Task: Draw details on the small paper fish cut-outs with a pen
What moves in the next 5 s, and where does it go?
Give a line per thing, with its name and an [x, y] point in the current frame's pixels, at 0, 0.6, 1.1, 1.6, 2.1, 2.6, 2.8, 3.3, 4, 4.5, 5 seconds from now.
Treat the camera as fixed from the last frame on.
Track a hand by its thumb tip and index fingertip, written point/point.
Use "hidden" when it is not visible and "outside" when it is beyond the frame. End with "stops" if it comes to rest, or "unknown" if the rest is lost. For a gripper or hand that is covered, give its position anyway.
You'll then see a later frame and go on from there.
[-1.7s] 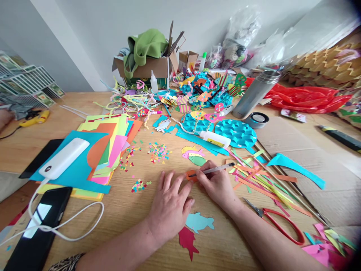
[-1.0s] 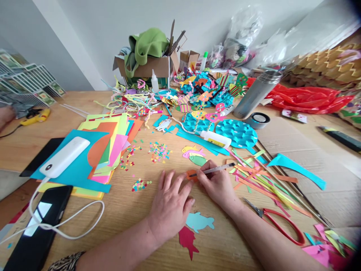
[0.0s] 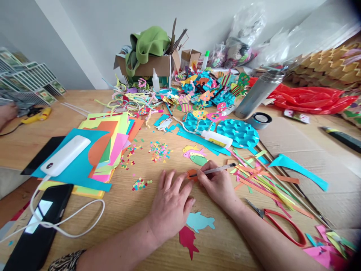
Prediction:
clear ballpoint pen: [213, 170] [212, 171] [212, 171] [212, 171] [221, 171] [217, 169] [218, 169] [222, 169] [216, 169] stops
right hand: [197, 170]/[201, 177] [197, 171]/[201, 177] [197, 171]/[201, 177] [197, 171]/[201, 177] [202, 167]/[206, 174] [199, 166]/[203, 172] [200, 165]/[204, 171] [202, 165]/[207, 171] [198, 169]/[203, 174] stops

